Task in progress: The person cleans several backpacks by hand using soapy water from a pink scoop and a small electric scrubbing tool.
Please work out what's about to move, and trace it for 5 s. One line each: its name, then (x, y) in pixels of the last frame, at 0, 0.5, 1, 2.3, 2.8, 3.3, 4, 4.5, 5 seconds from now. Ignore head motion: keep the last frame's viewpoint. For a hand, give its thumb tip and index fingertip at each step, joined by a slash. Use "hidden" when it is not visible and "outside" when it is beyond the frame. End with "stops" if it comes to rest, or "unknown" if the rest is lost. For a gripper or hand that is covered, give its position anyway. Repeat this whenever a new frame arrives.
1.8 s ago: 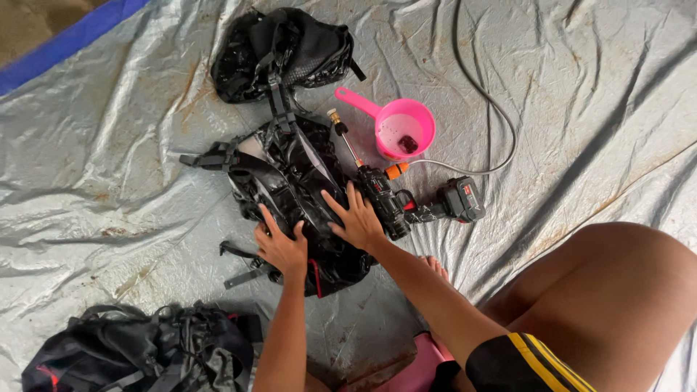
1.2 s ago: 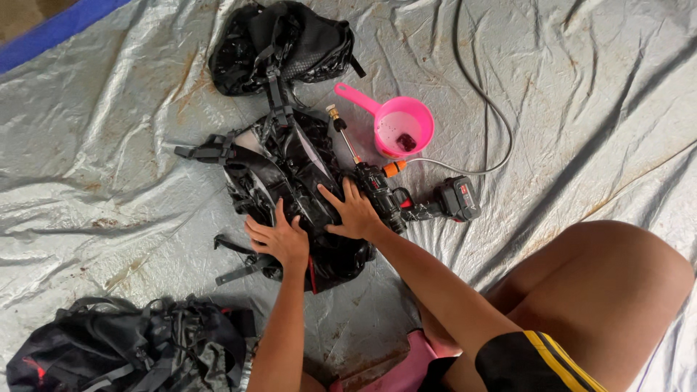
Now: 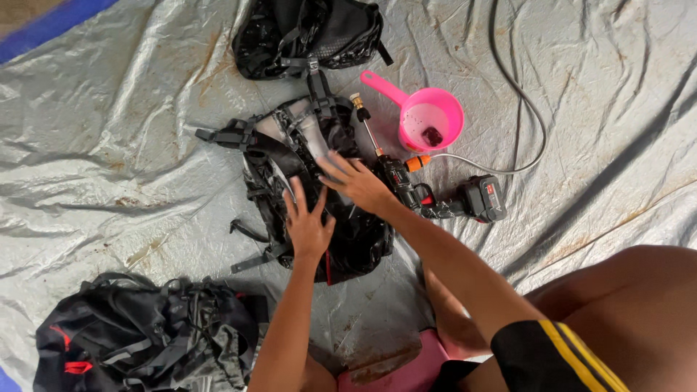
left hand: (328, 215)/(325, 187) (319, 213)/(290, 193) (339, 222)/(292, 194) (335, 218)/(298, 180) stops
right hand: (340, 186)/(321, 178) (327, 193)/(311, 170) (302, 178)/(290, 155) (327, 195)/(324, 162) (334, 196)/(328, 150) (367, 228)/(332, 168) (377, 195)/(369, 161) (374, 192)/(366, 158) (393, 212)/(408, 182)

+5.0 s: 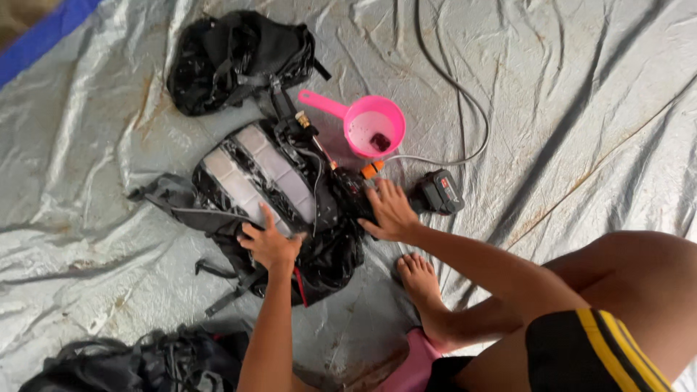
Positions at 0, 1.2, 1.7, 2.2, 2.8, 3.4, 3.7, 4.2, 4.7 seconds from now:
cordless pressure washer gun with hose: (370, 203) (336, 241) (315, 245) (311, 259) (300, 259) (284, 245) (327, 230) (317, 226) (300, 232)
left hand: (298, 234)/(260, 205) (287, 228)/(255, 208) (255, 220)/(245, 208) (248, 216)/(249, 198) (267, 237)/(259, 218) (260, 236)/(250, 215) (292, 237)/(250, 203) (286, 237)/(250, 204) (258, 224)/(252, 204)
right hand: (358, 223)/(367, 191) (391, 262)/(361, 244) (354, 257)/(332, 249) (350, 262)/(327, 262) (337, 263)/(313, 261) (312, 249)/(293, 245) (356, 229)/(340, 226) (352, 230)/(330, 227) (328, 232)/(312, 229)

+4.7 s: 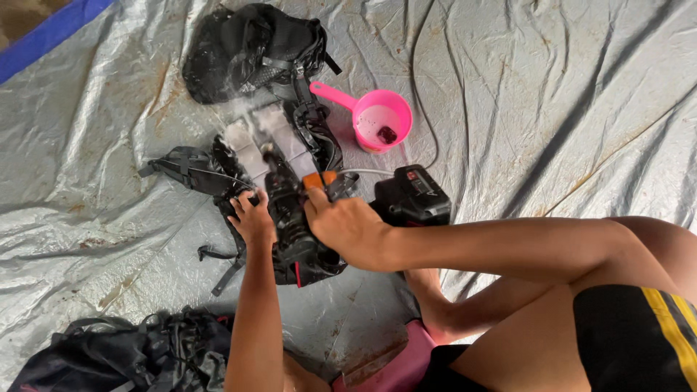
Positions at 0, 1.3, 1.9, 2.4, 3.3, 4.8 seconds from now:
black backpack with gray back pads: (283, 193) (283, 193) (283, 193) (283, 193) (283, 193) (224, 240)
cordless pressure washer gun with hose: (310, 215) (324, 205) (334, 214) (344, 200) (405, 183) (403, 188)
left hand: (265, 213)/(260, 193) (294, 228)/(260, 189) (299, 226)/(266, 182) (300, 227)/(269, 182) (301, 225)/(269, 180) (197, 254)/(166, 260)
right hand: (337, 215)/(322, 212) (352, 203)/(333, 201) (374, 222)/(350, 218) (370, 210)/(353, 195) (422, 201)/(410, 183) (338, 197)/(330, 167)

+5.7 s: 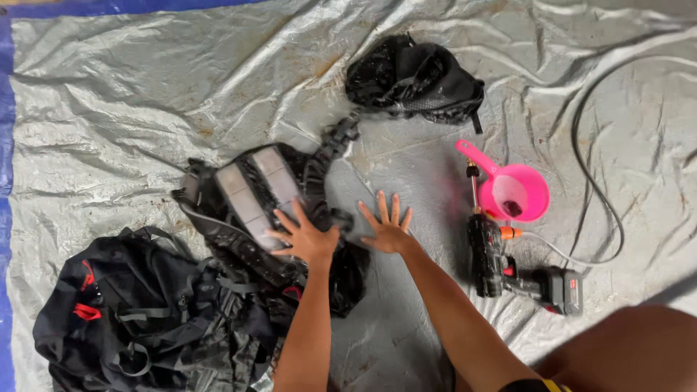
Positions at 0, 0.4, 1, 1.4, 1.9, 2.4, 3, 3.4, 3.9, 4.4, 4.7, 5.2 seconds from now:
black backpack with gray back pads: (274, 226) (246, 234) (230, 242) (223, 251) (225, 246) (207, 233) stops
small black backpack: (413, 79) (413, 79) (413, 79) (413, 79) (413, 79) (413, 79) (413, 79) (413, 79) (413, 79) (409, 94) (397, 115) (376, 188)
left hand: (336, 228)/(293, 200) (274, 232)/(257, 208) (223, 259)/(180, 246) (205, 289)/(151, 278) (226, 239)/(211, 234) (362, 227)/(354, 204) (395, 180)/(395, 157) (407, 145)/(406, 106) (383, 133)/(388, 124) (386, 145)/(391, 137) (390, 172)/(389, 165) (411, 252)/(399, 257)
right hand: (362, 238)/(359, 203) (361, 239)/(360, 202) (361, 239)/(360, 202) (362, 238)/(361, 202) (362, 240)/(360, 203) (374, 236)/(381, 201) (400, 187)/(415, 154) (412, 159)/(427, 120) (408, 155)/(421, 115) (407, 163)/(423, 125) (402, 175)/(418, 143) (385, 209)/(413, 196)

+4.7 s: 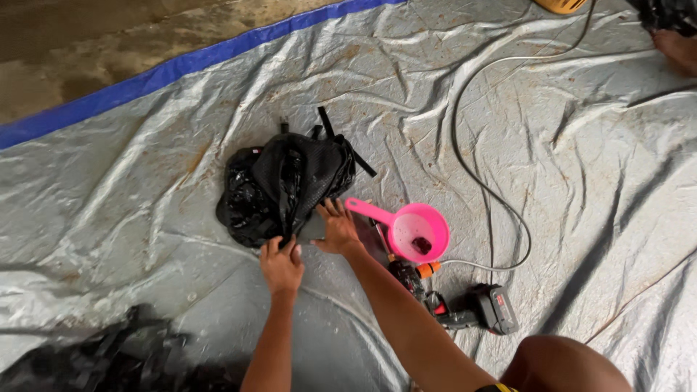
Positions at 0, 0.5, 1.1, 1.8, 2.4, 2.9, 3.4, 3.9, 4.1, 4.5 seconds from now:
small black backpack: (283, 187) (281, 275) (296, 305) (305, 311) (308, 310) (314, 310) (310, 306) (299, 293) (297, 295) (294, 290)
left hand: (297, 244)/(294, 237) (343, 324)/(333, 332) (324, 347)/(278, 313) (290, 317)/(273, 321) (244, 299)/(244, 301) (278, 250)/(274, 233) (269, 290)/(265, 276) (268, 293)/(239, 299) (250, 275)/(243, 275) (261, 250)/(221, 221)
right hand: (310, 244)/(316, 205) (297, 294)/(325, 265) (296, 299)/(291, 261) (305, 301)/(314, 289) (309, 273)/(315, 240) (332, 242)/(344, 242) (310, 257)/(319, 245) (294, 294)/(296, 256) (301, 259)/(301, 254) (353, 246)/(371, 227)

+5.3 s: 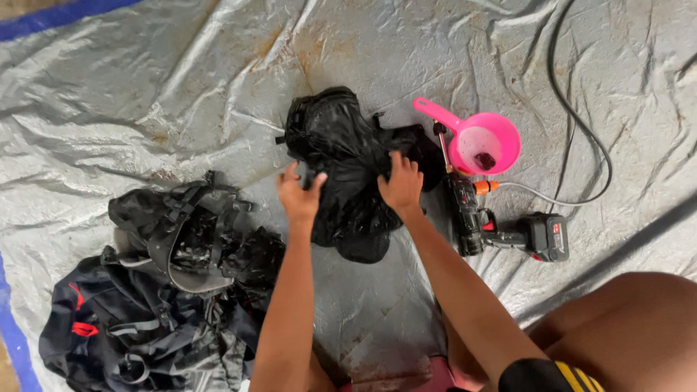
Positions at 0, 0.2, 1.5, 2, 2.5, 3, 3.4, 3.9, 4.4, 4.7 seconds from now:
small dark scrubbing sponge: (485, 160) (485, 160) (487, 150) (375, 174) (358, 184) (363, 180) (368, 166) (356, 188) (351, 209) (358, 182)
left hand: (325, 176)/(294, 164) (347, 206)/(324, 184) (453, 165)/(455, 127) (371, 238)/(341, 186) (365, 249)/(338, 190) (363, 246)/(336, 188) (367, 240)/(336, 185) stops
right hand: (381, 176)/(393, 153) (364, 190)/(360, 159) (463, 141)/(476, 144) (364, 193)/(362, 161) (345, 192)/(346, 173) (351, 191)/(351, 172) (355, 173)/(355, 154) (341, 199)/(335, 183) (342, 220)/(331, 211) (345, 193)/(338, 178)

